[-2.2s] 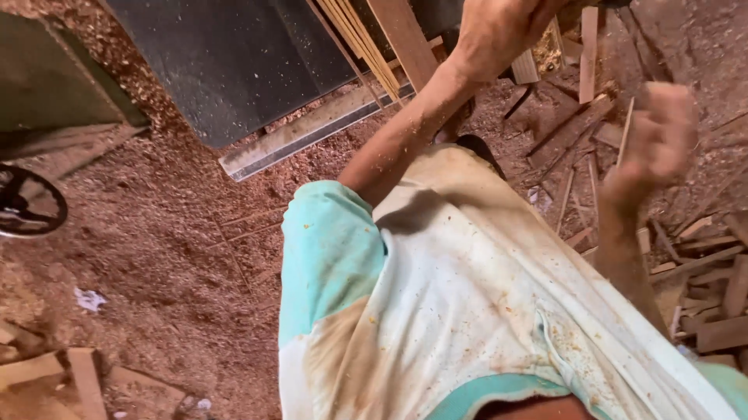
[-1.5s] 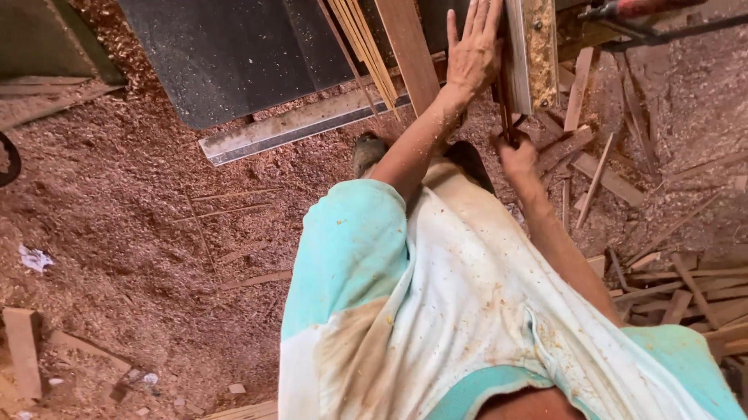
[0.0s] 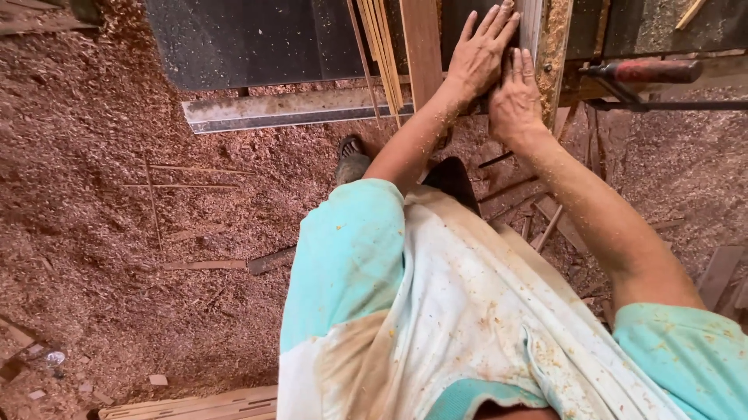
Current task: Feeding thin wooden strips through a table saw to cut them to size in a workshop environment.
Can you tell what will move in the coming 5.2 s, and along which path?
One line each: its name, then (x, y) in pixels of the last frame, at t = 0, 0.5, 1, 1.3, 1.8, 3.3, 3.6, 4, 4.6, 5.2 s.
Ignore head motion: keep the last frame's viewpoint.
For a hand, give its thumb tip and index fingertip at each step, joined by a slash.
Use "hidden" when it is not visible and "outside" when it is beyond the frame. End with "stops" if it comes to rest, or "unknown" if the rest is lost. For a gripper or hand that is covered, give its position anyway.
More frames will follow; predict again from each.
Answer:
wide wooden board: (422, 49) (422, 49) (422, 49) (422, 49) (422, 49) (422, 49) (422, 49) (422, 49) (461, 119) (486, 142)
narrow wooden strip: (513, 35) (515, 11) outside outside outside (409, 107) (407, 96) hidden hidden hidden
pair of thin wood slivers: (365, 61) (365, 61) (365, 61) (365, 61) (365, 61) (371, 140) (384, 159) (376, 112) outside outside
left hand: (502, 45)/(516, 12) (508, 21)/outside outside (459, 109)/(473, 57) (414, 174)/(431, 138) (381, 155)/(373, 120) (391, 165)/(387, 125) (373, 75)/(365, 68) (452, 126)/(440, 95) (499, 133)/(470, 91)
right hand: (507, 118)/(510, 98) (511, 88)/(505, 68) (509, 53)/(498, 19) (522, 36)/(514, 3) (515, 21)/outside (413, 125)/(409, 124) (411, 121)/(414, 117) (440, 121)/(461, 100) (473, 168)/(484, 168) (519, 197)/(481, 186)

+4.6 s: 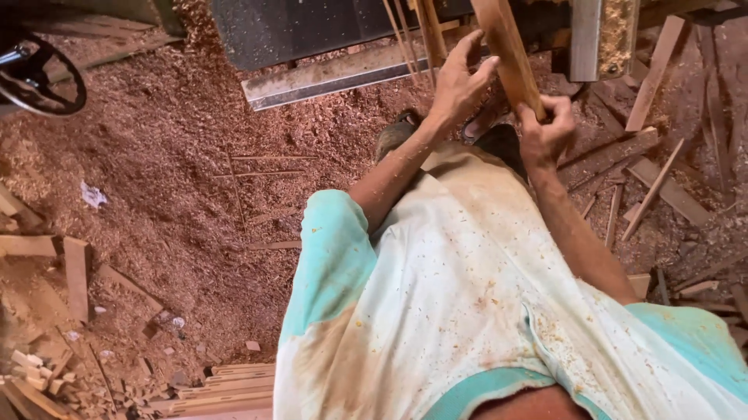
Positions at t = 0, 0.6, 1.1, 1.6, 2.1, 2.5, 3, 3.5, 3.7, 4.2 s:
wide wooden board: (508, 52) (539, 76) (564, 45) (559, 3) outside outside outside outside outside outside
left hand: (496, 59)/(481, 28) (553, 59)/(517, 19) (566, 33)/outside outside outside outside outside outside outside outside
right hand: (524, 105)/(538, 104) (582, 132)/(537, 129) (557, 103)/(544, 108) (527, 83)/(514, 88) (542, 55)/outside (555, 33)/outside (559, 20)/outside outside outside outside

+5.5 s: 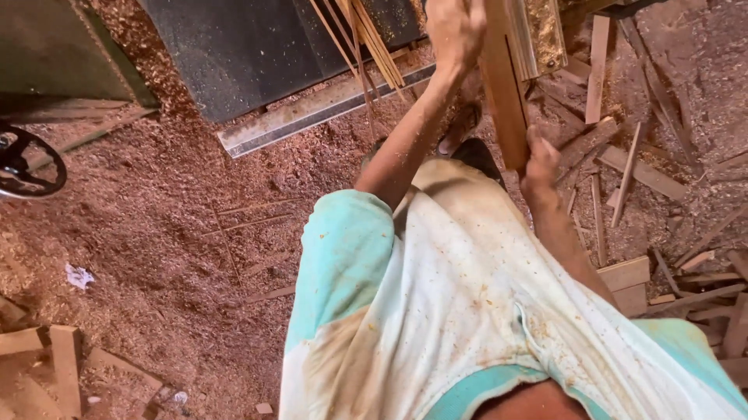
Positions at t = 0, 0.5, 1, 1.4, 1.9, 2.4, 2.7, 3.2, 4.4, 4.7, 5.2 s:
wide wooden board: (503, 82) (495, 40) outside outside outside outside outside outside outside outside outside
left hand: (483, 12)/outside (486, 11)/outside outside outside (480, 12)/outside outside outside outside outside outside outside
right hand: (532, 119)/(525, 126) (498, 103)/(523, 86) (508, 63)/(484, 23) (499, 33)/(485, 6) (505, 36)/(490, 0) (502, 1)/outside outside outside outside outside outside

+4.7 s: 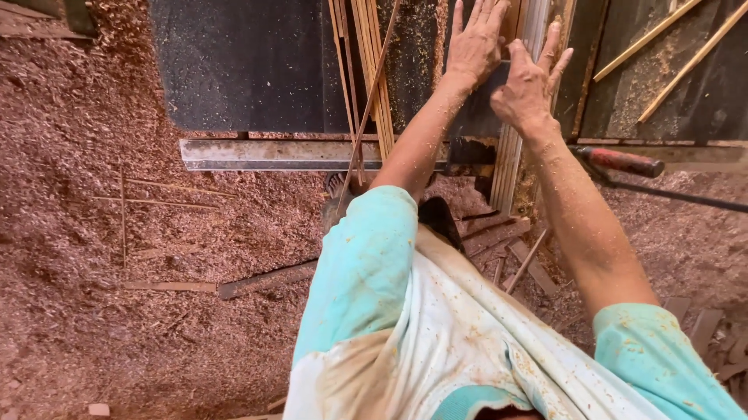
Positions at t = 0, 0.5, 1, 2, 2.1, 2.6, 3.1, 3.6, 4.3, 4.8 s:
wide wooden board: (512, 20) (511, 9) (498, 114) (448, 157) stops
narrow wooden strip: hidden hidden hidden hidden hidden (505, 172) (494, 165) (494, 179) (492, 166) (500, 130)
left hand: (501, 34)/outside (507, 23)/outside (482, 153)/(491, 121) (513, 157)/(523, 114) (515, 164)/(520, 116) (489, 212)/(495, 177) (493, 175)/(502, 144) (497, 161)/(504, 132) (497, 131)/(503, 105) (494, 107)/(510, 77)
right hand: (515, 94)/(511, 47) (504, 83)/(511, 37) (487, 191)/(492, 171) (476, 240)/(468, 238) (478, 244)/(473, 241) (487, 233)/(489, 232) (488, 232)/(488, 233) (494, 235)/(483, 231) (470, 228)/(461, 223) (498, 203)/(488, 188)

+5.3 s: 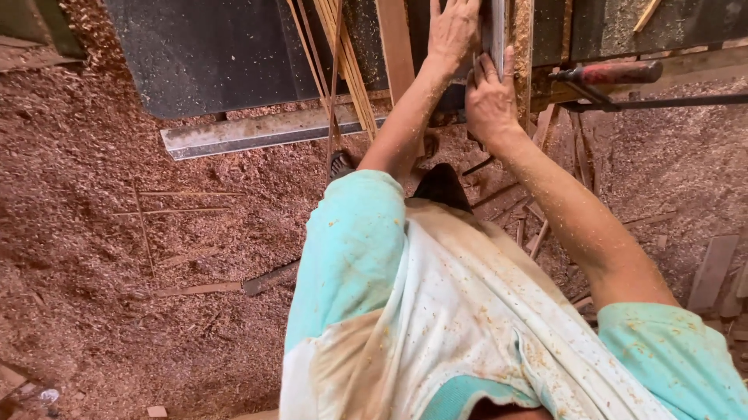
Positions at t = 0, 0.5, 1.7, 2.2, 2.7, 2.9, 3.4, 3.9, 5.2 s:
narrow wooden strip: (480, 41) (482, 22) (479, 76) (607, 195) (483, 160) (484, 152) (478, 92) (481, 74) (484, 32)
right hand: (481, 98)/(464, 73) (477, 81)/(460, 47) (479, 129)/(470, 107) (626, 287)/(655, 275) (509, 211)/(486, 214) (492, 201)/(492, 198) (471, 166)/(470, 140) (487, 143)/(473, 112) (487, 86)/(464, 43)

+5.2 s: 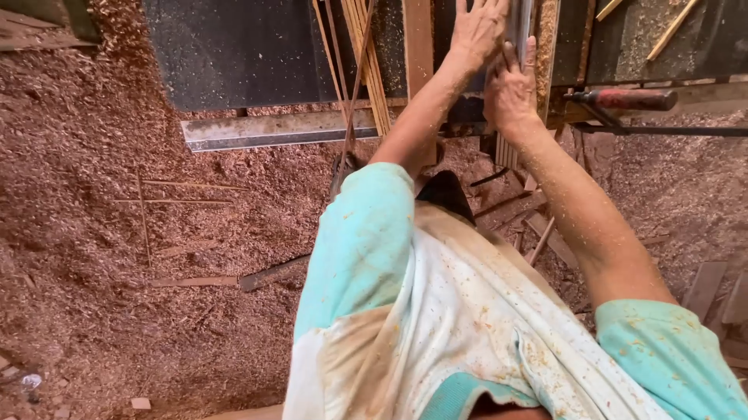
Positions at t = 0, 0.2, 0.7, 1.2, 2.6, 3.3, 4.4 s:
wide wooden board: (418, 50) (418, 50) (418, 50) (418, 50) (418, 50) (419, 127) (458, 154)
narrow wooden strip: (505, 33) (501, 10) outside outside (479, 150) hidden hidden
long thin wood sliver: (355, 91) (355, 91) (355, 91) (349, 72) (358, 119) (311, 115) (309, 97)
right hand: (503, 86)/(485, 43) (482, 77)/(489, 40) (497, 56)/(493, 11) (495, 29)/outside (477, 190)/(474, 185) (406, 163)/(437, 131) (472, 196)/(458, 191)

